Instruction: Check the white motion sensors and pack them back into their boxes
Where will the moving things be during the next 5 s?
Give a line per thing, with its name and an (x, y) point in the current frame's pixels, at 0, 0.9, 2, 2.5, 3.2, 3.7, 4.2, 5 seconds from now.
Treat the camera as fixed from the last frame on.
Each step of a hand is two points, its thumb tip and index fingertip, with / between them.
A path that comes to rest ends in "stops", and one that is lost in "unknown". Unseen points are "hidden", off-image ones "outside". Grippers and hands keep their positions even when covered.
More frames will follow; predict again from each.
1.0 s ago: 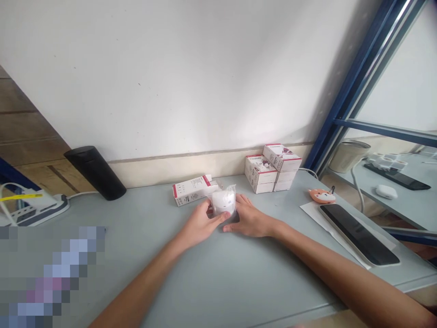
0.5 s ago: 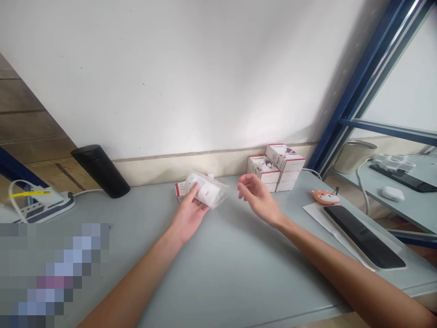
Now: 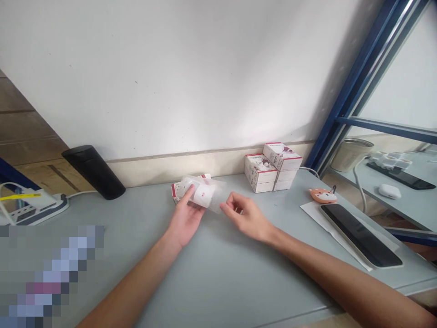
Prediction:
white motion sensor in clear bag: (203, 195) (221, 193) (209, 204) (222, 203) (236, 186) (244, 186) (237, 187) hidden
red and white sensor box: (186, 189) (186, 189) (186, 189) (186, 189) (197, 194) (209, 199) (210, 199) (217, 202)
left hand: (196, 186)/(199, 181) (221, 207)/(214, 187) (201, 186)/(206, 198) (206, 190)/(205, 197) (190, 206)/(195, 195) (197, 204)/(212, 197) (203, 205)/(211, 195) (214, 209)/(213, 184)
right hand: (221, 206)/(231, 212) (239, 185)/(240, 181) (221, 218)/(226, 204) (224, 218)/(220, 181) (231, 192)/(241, 177) (231, 191)/(242, 177) (229, 197)/(237, 178) (234, 218)/(219, 187)

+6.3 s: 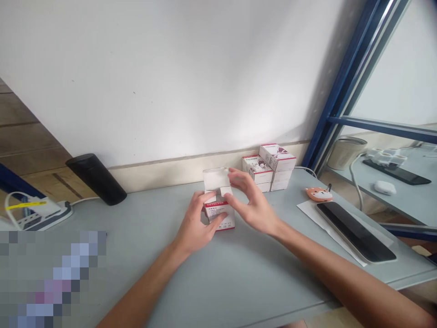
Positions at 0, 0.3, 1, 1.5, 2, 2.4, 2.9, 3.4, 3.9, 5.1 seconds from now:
red and white sensor box: (219, 214) (219, 210) (229, 210) (221, 211) (222, 209) (222, 215) (221, 214) (220, 208) (220, 209) (212, 202)
small white mounting bracket: (262, 164) (262, 164) hidden hidden (211, 208) (218, 205) (218, 208) hidden hidden hidden
left hand: (221, 213)/(216, 195) (222, 212)/(209, 192) (223, 219)/(226, 205) (221, 218)/(203, 197) (227, 220)/(216, 211) (229, 221)/(221, 211) (225, 218)/(215, 207) (218, 212)/(215, 199) (218, 212)/(216, 199) (217, 210)/(216, 202)
right hand: (228, 195)/(228, 181) (228, 195)/(227, 190) (249, 170)/(245, 169) (256, 172)/(253, 169) (229, 214)/(219, 215) (233, 203)/(223, 202) (229, 208)/(218, 210) (260, 171)/(252, 162) (260, 174)/(257, 168) (239, 199)/(216, 183)

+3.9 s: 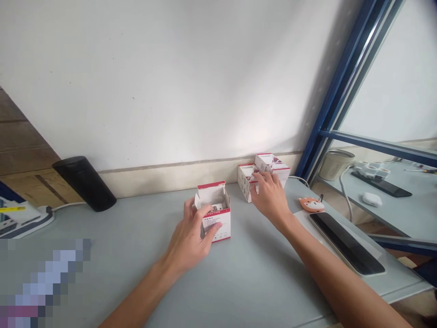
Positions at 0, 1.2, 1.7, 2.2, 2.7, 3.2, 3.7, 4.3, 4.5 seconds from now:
red and white sensor box: (215, 220) (208, 212) (218, 223) (216, 221) (209, 211) (200, 217) (183, 196) stops
left hand: (213, 223)/(212, 209) (212, 220)/(212, 212) (219, 227)/(205, 200) (217, 223)/(204, 203) (206, 212)/(196, 202) (185, 212)/(184, 204) (187, 212)/(190, 194) (183, 214)/(187, 195) (182, 215)/(187, 195)
right hand: (256, 184)/(253, 177) (235, 210)/(213, 192) (227, 203)/(227, 208) (226, 205)/(223, 203) (220, 220)/(216, 196) (212, 229)/(207, 218) (193, 209)/(183, 202) (189, 210)/(187, 200) (209, 202)/(204, 198)

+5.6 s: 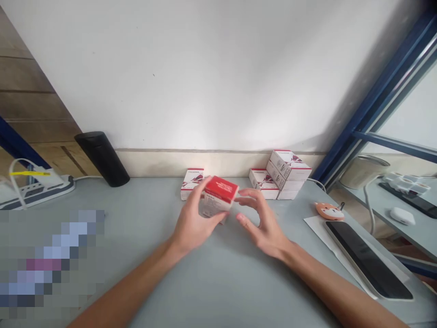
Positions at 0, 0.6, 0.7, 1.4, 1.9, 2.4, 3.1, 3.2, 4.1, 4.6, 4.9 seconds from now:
red and white sensor box: (218, 198) (235, 206) (235, 207) (234, 206) (227, 205) (226, 208) (237, 180) (242, 170) (228, 187) (218, 183) (219, 184)
white motion sensor with antenna: hidden hidden hidden hidden hidden hidden (283, 168) (292, 164) (274, 176) (268, 179) (263, 181)
clear plastic bag: hidden hidden hidden hidden hidden hidden (280, 171) (289, 166) (271, 177) (264, 180) (260, 182)
left hand: (223, 208)/(213, 179) (226, 213)/(235, 209) (223, 213)/(234, 213) (224, 212)/(240, 198) (217, 209)/(237, 200) (223, 216)/(237, 200) (237, 190)/(238, 167) (242, 180)/(243, 163) (226, 192)/(228, 187) (204, 193)/(210, 179) (204, 193)/(210, 179)
right hand: (238, 218)/(240, 200) (269, 193)/(260, 213) (268, 188)/(260, 212) (259, 208)/(248, 208) (240, 209)/(238, 208) (243, 211)/(241, 216) (307, 168)/(297, 172) (322, 167)/(311, 171) (303, 177)/(297, 178) (292, 178)/(288, 180) (284, 179)/(279, 182)

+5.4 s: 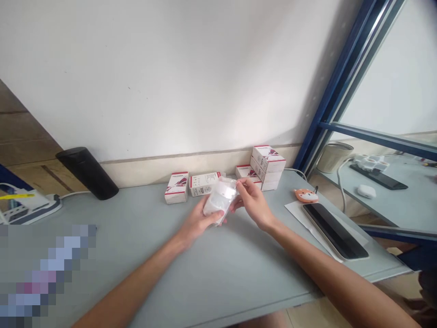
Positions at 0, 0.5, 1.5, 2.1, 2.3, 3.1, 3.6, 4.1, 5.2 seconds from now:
white motion sensor with antenna: (218, 201) (218, 201) (213, 208) (207, 204) (206, 198) (229, 221) (232, 232) (226, 231) (224, 231)
clear plastic bag: (221, 196) (221, 191) (218, 172) hidden hidden (226, 171) stops
left hand: (223, 210)/(221, 197) (200, 193)/(219, 198) (206, 203)/(214, 203) (201, 199)/(209, 199) (201, 197)/(204, 190) (230, 225)/(234, 213) (230, 230)/(236, 226) (221, 224)/(232, 224) (216, 223)/(231, 222)
right hand: (238, 180)/(238, 188) (241, 177)/(241, 184) (228, 173)/(228, 176) (212, 183)/(209, 177) (220, 177)/(216, 174) (260, 164)/(253, 169) (306, 143)/(296, 148) (298, 144)/(290, 152) (319, 153)/(301, 158)

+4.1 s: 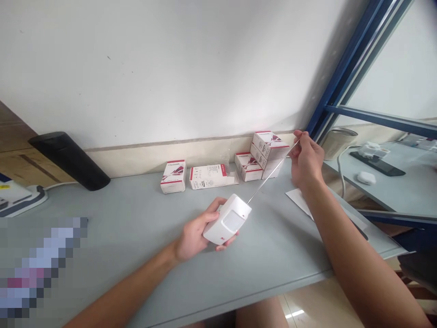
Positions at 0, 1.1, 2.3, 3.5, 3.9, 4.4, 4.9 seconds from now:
white motion sensor with antenna: (227, 220) (225, 220) (210, 212) (201, 197) (189, 190) (196, 193) (201, 195)
clear plastic bag: (226, 159) (226, 159) (226, 159) (226, 159) (219, 157) (228, 168) (236, 166)
left hand: (222, 213)/(233, 212) (217, 212)/(232, 211) (205, 194)/(220, 214) (195, 186)/(209, 194) (184, 181)/(197, 185) (191, 183)/(201, 183) (199, 185)/(210, 193)
right hand: (306, 127)/(295, 136) (329, 135)/(307, 143) (301, 130)/(298, 150) (229, 172)/(223, 168) (224, 155)/(224, 157) (247, 159)/(243, 159) (261, 158)/(245, 153)

